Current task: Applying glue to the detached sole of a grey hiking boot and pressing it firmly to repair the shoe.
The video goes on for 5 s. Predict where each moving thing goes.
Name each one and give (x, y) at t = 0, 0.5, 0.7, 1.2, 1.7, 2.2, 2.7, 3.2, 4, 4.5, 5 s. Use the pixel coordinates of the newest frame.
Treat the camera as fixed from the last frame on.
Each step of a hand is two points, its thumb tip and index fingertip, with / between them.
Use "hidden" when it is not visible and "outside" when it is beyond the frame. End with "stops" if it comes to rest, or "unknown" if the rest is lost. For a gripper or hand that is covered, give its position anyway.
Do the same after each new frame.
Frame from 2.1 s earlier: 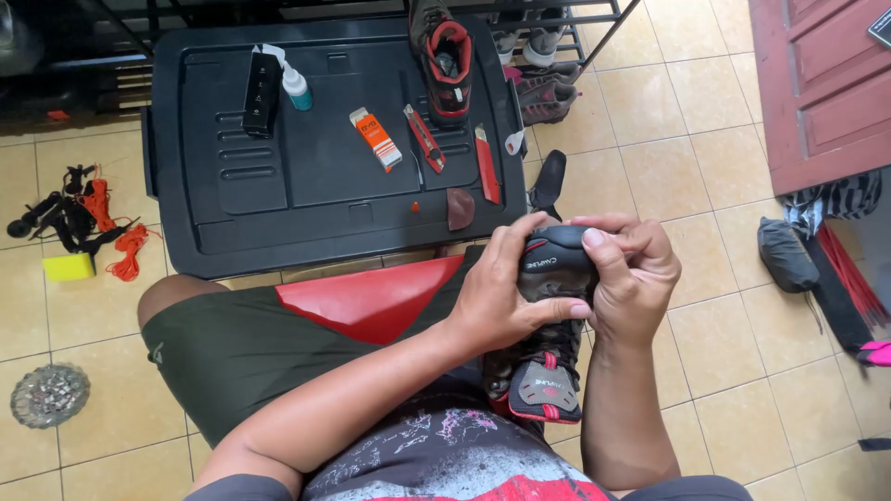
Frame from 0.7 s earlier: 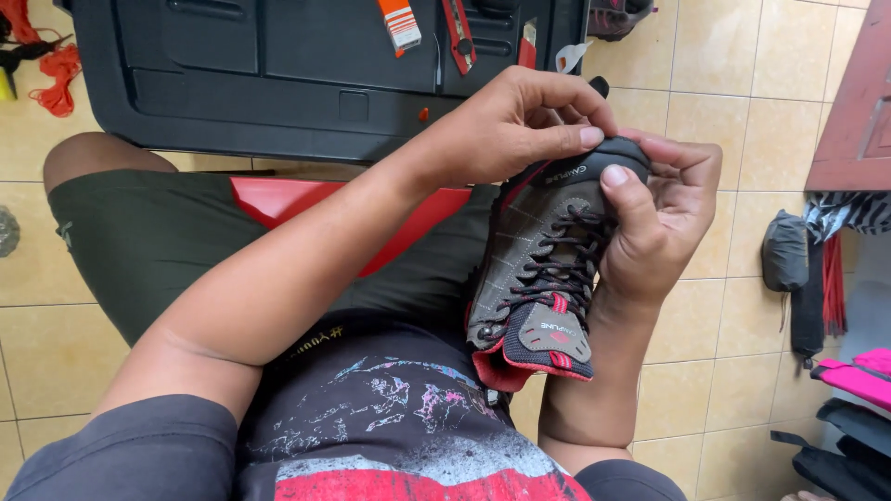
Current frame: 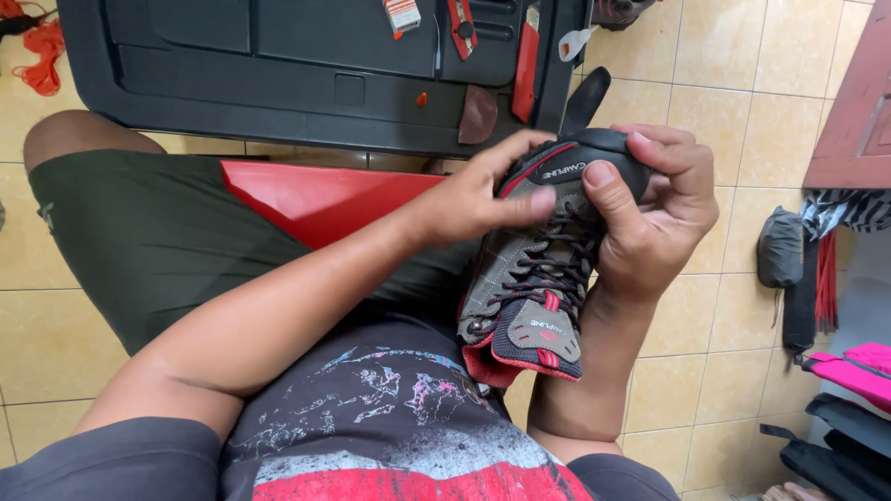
grey hiking boot with red trim: (540, 255) (543, 259) (544, 262) (556, 263) (582, 299) (583, 307) (584, 307) (578, 322) (570, 316) (554, 301) (531, 265)
left hand: (552, 201)/(563, 157) (556, 218)/(558, 177) (558, 221)/(559, 179) (559, 219)/(564, 181) (585, 215)/(570, 236) (587, 217)/(546, 243) (585, 222)/(589, 237) (622, 238)/(595, 247) (618, 233)/(590, 235) (594, 207)/(563, 228) (576, 163)/(541, 185)
right hand: (593, 164)/(634, 150) (598, 170)/(639, 155) (600, 172)/(640, 157) (619, 179)/(658, 166) (683, 243)/(713, 220) (686, 258)/(718, 234) (693, 257)/(724, 233) (727, 277)/(740, 247) (727, 279)/(745, 246) (696, 250)/(712, 208) (685, 226)/(728, 152)

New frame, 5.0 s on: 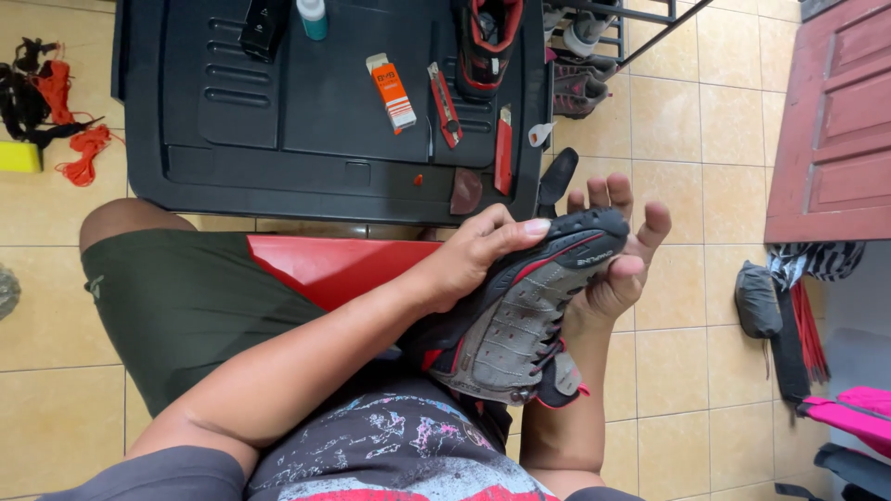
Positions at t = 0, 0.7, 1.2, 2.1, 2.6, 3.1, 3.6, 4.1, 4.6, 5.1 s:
grey hiking boot with red trim: (515, 309) (336, 253) (391, 291) (261, 351) (271, 346) (274, 353) (271, 357) stops
small white glue bottle: (539, 134) (543, 142) (590, 145) (348, 272) (333, 275) (320, 290) (305, 299) (282, 312) (237, 326) (241, 319)
left hand: (542, 225)/(518, 244) (310, 175)/(310, 198) (430, 214)/(404, 225) (287, 270)/(263, 274) (304, 269)/(269, 271) (309, 272)/(281, 272) (308, 273)/(274, 277) stops
right hand: (633, 270)/(655, 212) (526, 144)/(556, 128) (570, 153)/(590, 144) (361, 284)/(347, 248) (354, 283)/(346, 255) (357, 288)/(347, 265) (362, 294)/(355, 272) (356, 298)/(348, 280) (344, 303)/(336, 284) (365, 295)/(367, 275)

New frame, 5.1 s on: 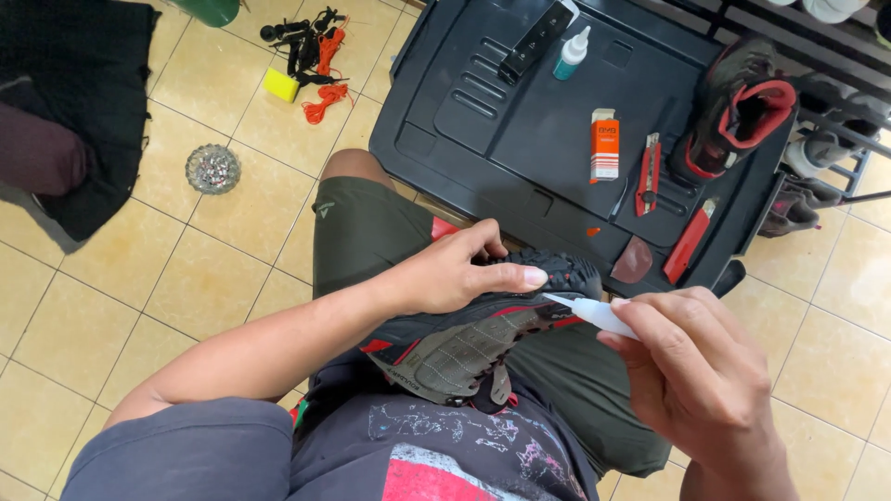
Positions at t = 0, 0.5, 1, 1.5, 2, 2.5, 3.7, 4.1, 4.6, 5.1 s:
small white glue bottle: (599, 315) (606, 312) (747, 314) (812, 292) (743, 261) (731, 265) stops
left hand: (537, 275)/(491, 267) (536, 275)/(493, 268) (538, 277)/(506, 268) (513, 266)/(494, 238) (518, 266)/(496, 250) (516, 257)/(494, 246) (494, 322)/(494, 256) (492, 307)/(492, 256) (495, 305)/(497, 260) (497, 300)/(497, 260)
right hand: (614, 330)/(622, 314) (616, 328)/(628, 301) (746, 324)/(757, 300) (760, 285)/(804, 286) (711, 261)/(744, 256) (700, 277)/(773, 272) (489, 302)/(502, 264) (488, 294)/(493, 264) (490, 290)/(497, 265) (491, 288)/(489, 251)

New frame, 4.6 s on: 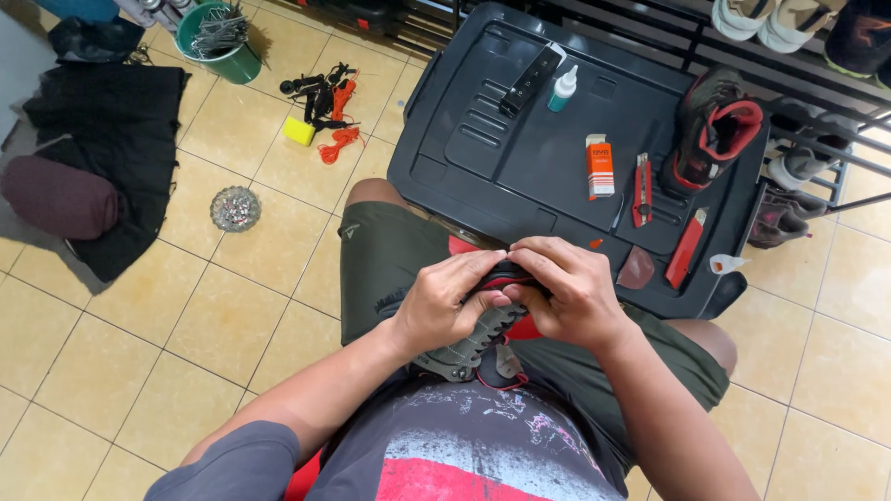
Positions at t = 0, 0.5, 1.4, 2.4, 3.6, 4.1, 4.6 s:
grey hiking boot with red trim: (476, 320) (475, 320) (498, 306) (477, 301) (458, 307) (472, 315) (472, 315)
left hand: (509, 294)/(509, 253) (511, 293)/(509, 256) (450, 284)/(420, 227) (396, 238)/(402, 218) (507, 303)/(514, 243) (513, 292)/(512, 258) (513, 292)/(514, 262)
right hand: (504, 281)/(510, 259) (506, 280)/(502, 246) (571, 313)/(598, 280) (576, 303)/(597, 273) (508, 282)/(521, 255) stops

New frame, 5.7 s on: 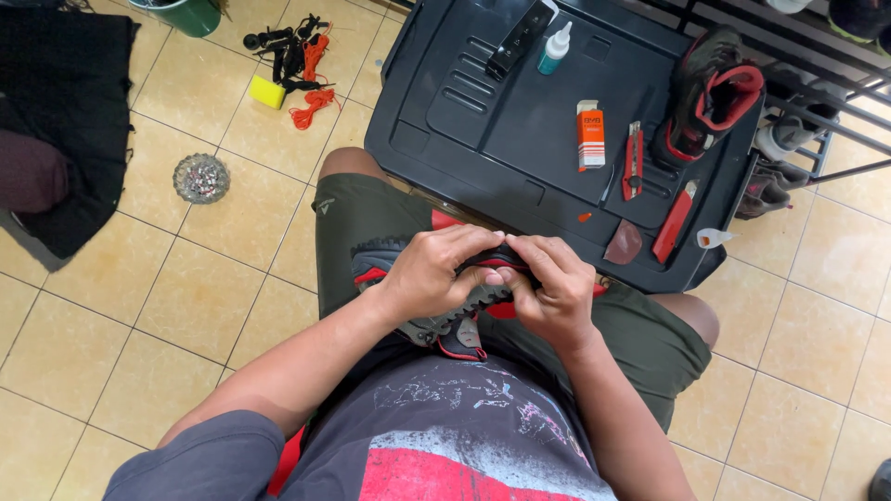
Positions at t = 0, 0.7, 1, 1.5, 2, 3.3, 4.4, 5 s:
right hand: (499, 262)/(508, 241) (499, 262)/(508, 241) (499, 262)/(508, 241) (499, 264)/(509, 242) (499, 263)/(509, 241) (498, 263)/(508, 241) (497, 264)/(508, 241) (499, 262)/(516, 224)

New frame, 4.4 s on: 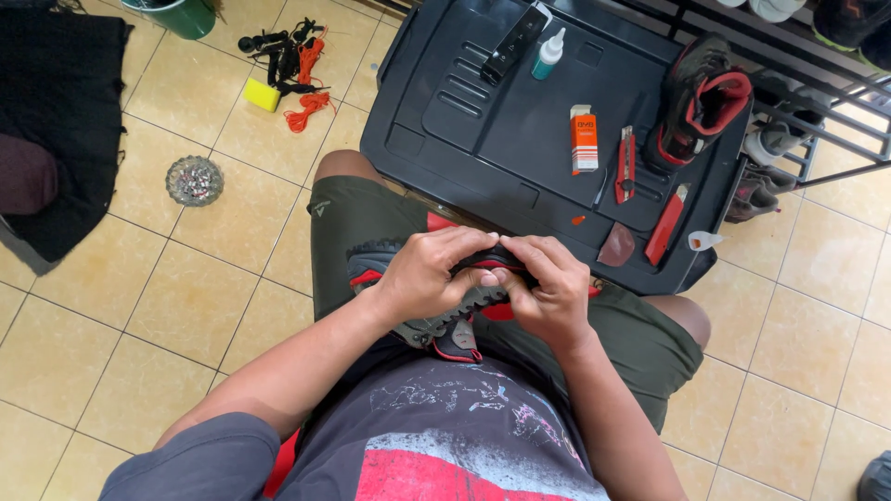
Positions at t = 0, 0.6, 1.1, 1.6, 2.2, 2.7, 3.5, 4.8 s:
grey hiking boot with red trim: (454, 301) (456, 300) (456, 300) (503, 291) (502, 294) (496, 295) (541, 287) (533, 299)
left hand: (496, 276)/(498, 244) (497, 277)/(498, 244) (496, 275)/(498, 241) (499, 261)/(500, 217) (535, 275)/(534, 225) (528, 271)/(524, 224) (576, 242)/(576, 152) (532, 285)/(517, 230)
right hand: (493, 265)/(504, 242) (495, 263)/(512, 225) (495, 266)/(504, 237) (578, 306)/(589, 219) (570, 308)/(575, 230) (564, 309)/(572, 225) (560, 262)/(605, 214) (589, 288)/(562, 252)

